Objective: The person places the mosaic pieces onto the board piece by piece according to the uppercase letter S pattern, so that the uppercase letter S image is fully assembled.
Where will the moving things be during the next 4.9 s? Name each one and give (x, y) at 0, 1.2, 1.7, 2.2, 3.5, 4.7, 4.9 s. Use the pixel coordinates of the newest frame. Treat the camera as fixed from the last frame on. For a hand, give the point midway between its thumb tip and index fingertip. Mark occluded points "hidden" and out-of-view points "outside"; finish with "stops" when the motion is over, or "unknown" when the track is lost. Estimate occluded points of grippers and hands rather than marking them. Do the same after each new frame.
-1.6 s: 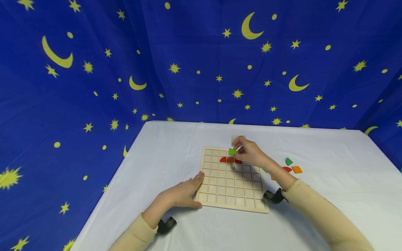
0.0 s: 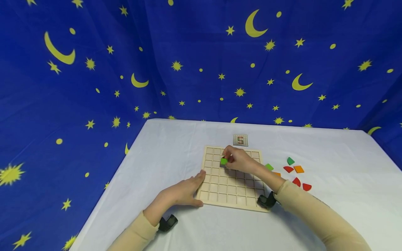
right hand: (223, 161) (222, 164) (224, 158) (245, 149) (289, 159) (288, 159) (285, 158)

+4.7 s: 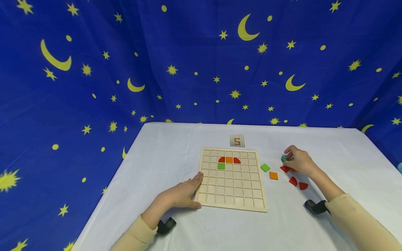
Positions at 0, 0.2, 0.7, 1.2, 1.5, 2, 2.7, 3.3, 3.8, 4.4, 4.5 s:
dark green quarter-circle tile: (284, 158) (281, 158) (275, 154) (265, 153) (257, 153) (243, 158) (224, 167) (220, 169) stops
right hand: (283, 159) (281, 157) (274, 153) (265, 152) (256, 153) (242, 158) (223, 167) (218, 169) (218, 172) stops

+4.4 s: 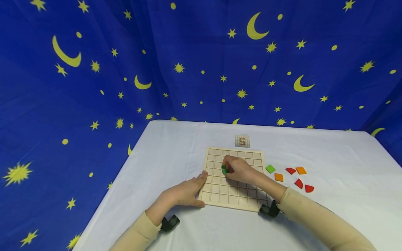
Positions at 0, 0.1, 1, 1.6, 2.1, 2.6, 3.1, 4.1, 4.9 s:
right hand: (223, 172) (223, 172) (224, 167) (257, 154) (279, 155) (296, 159) (302, 163) (300, 170) (301, 169)

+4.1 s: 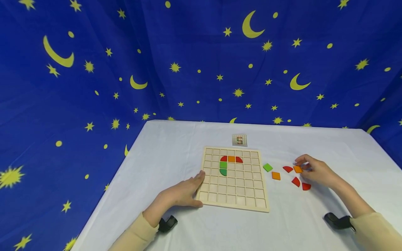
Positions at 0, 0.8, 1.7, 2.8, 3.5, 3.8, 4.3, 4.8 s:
orange square tile: (298, 169) (299, 168) (299, 157) (286, 151) (269, 151) (261, 153) (251, 155) (246, 157)
right hand: (297, 169) (298, 167) (297, 157) (285, 151) (268, 150) (260, 152) (251, 155) (245, 157)

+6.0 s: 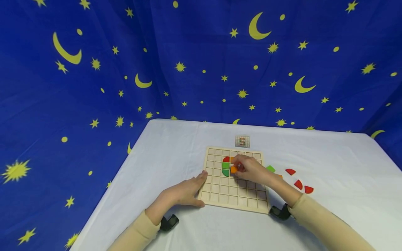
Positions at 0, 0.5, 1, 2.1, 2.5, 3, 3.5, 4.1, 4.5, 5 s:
right hand: (232, 169) (231, 173) (231, 173) (241, 167) (260, 162) (278, 161) (291, 164) (292, 169) (288, 171) (288, 173)

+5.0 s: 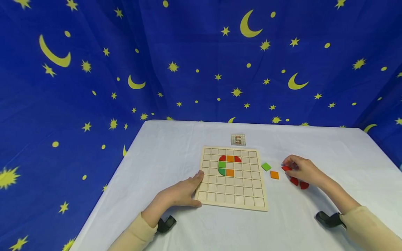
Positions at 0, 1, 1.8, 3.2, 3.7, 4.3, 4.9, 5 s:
red quarter-circle tile: (286, 168) (285, 163) (274, 158) (265, 160) (261, 161) (249, 166) (238, 171) (238, 172)
right hand: (283, 170) (281, 163) (270, 157) (261, 160) (258, 161) (245, 166) (234, 171) (234, 172)

